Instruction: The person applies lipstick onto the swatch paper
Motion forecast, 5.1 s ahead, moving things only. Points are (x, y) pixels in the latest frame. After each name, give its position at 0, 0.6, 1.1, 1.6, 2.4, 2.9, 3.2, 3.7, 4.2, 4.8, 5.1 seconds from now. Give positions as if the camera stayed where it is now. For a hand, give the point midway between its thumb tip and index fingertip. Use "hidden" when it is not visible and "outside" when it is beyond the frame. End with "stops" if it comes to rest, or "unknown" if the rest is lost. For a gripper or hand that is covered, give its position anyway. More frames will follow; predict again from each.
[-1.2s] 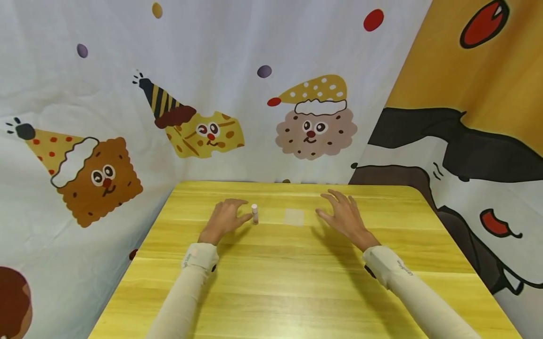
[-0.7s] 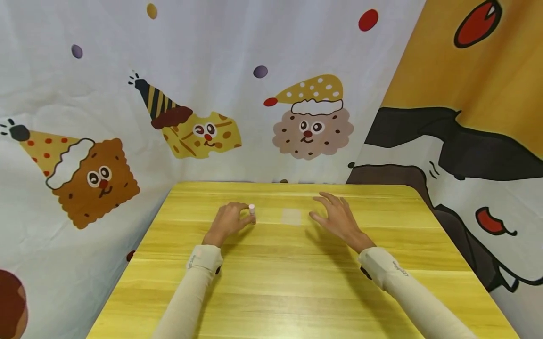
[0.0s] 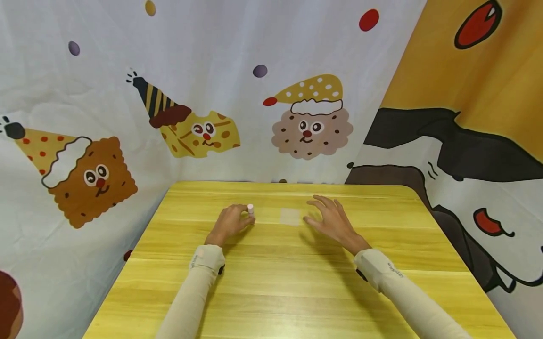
pink lip gloss tube: (252, 218) (255, 211) (266, 207) (273, 208) stops
pink lip gloss cap with applicator wand: (250, 208) (261, 206) (276, 204) (284, 206) stops
left hand: (254, 218) (260, 213) (271, 210) (277, 211) stops
right hand: (308, 211) (302, 211) (292, 206) (285, 207) stops

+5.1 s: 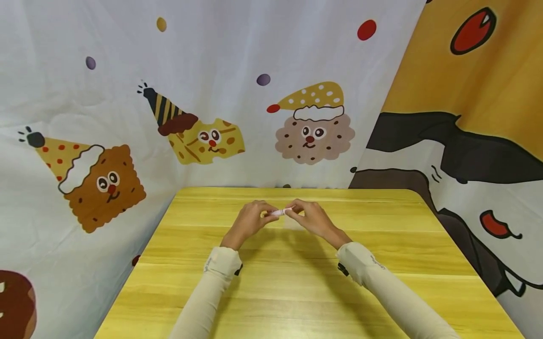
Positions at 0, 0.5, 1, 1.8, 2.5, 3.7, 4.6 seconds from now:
pink lip gloss tube: (277, 213) (275, 213) (273, 213) (271, 212) (267, 213) (243, 213) (237, 222)
pink lip gloss cap with applicator wand: (288, 210) (285, 211) (284, 211) (286, 209) (294, 206) (303, 207) (304, 209)
left hand: (280, 216) (279, 216) (277, 216) (274, 216) (270, 216) (246, 216) (239, 224)
right hand: (287, 213) (287, 211) (284, 212) (284, 211) (291, 208) (302, 208) (302, 210)

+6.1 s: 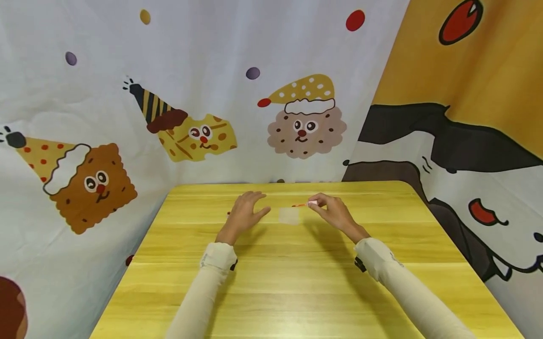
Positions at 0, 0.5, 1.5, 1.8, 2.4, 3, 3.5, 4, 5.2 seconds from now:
pink lip gloss cap with applicator wand: (312, 203) (310, 205) (302, 204) (302, 203) (301, 206) (302, 212) (302, 213) (307, 203) (305, 200)
left hand: (269, 203) (279, 208) (282, 213) (282, 213) (282, 212) (282, 212) (282, 212) (282, 211) (268, 205)
right hand: (310, 204) (309, 206) (300, 204) (300, 203) (299, 205) (299, 212) (300, 212) (305, 203) (303, 200)

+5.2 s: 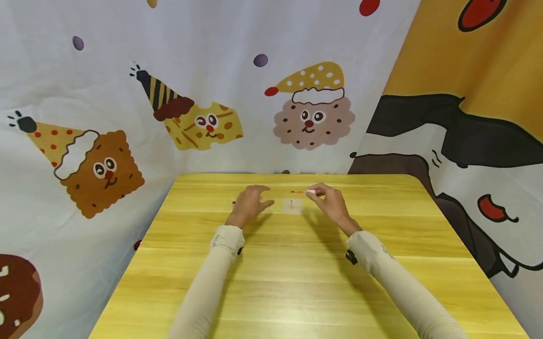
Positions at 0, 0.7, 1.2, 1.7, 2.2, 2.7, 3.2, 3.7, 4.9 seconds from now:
pink lip gloss tube: (233, 204) (233, 204) (233, 204) (234, 207) (235, 206) (243, 196) (256, 192) (264, 193) (271, 193)
pink lip gloss cap with applicator wand: (311, 192) (302, 191) (296, 192) (295, 194) (295, 192) stops
left hand: (273, 197) (249, 196) (240, 203) (237, 208) (238, 206) (246, 199) (257, 195) (265, 195) (273, 195)
right hand: (308, 193) (299, 192) (294, 192) (293, 194) (293, 194) (293, 192) stops

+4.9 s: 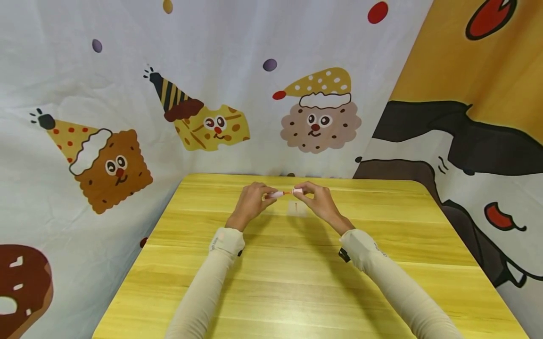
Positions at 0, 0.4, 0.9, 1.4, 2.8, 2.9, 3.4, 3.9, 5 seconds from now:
pink lip gloss cap with applicator wand: (298, 191) (297, 192) (294, 194) (293, 195) (288, 194) stops

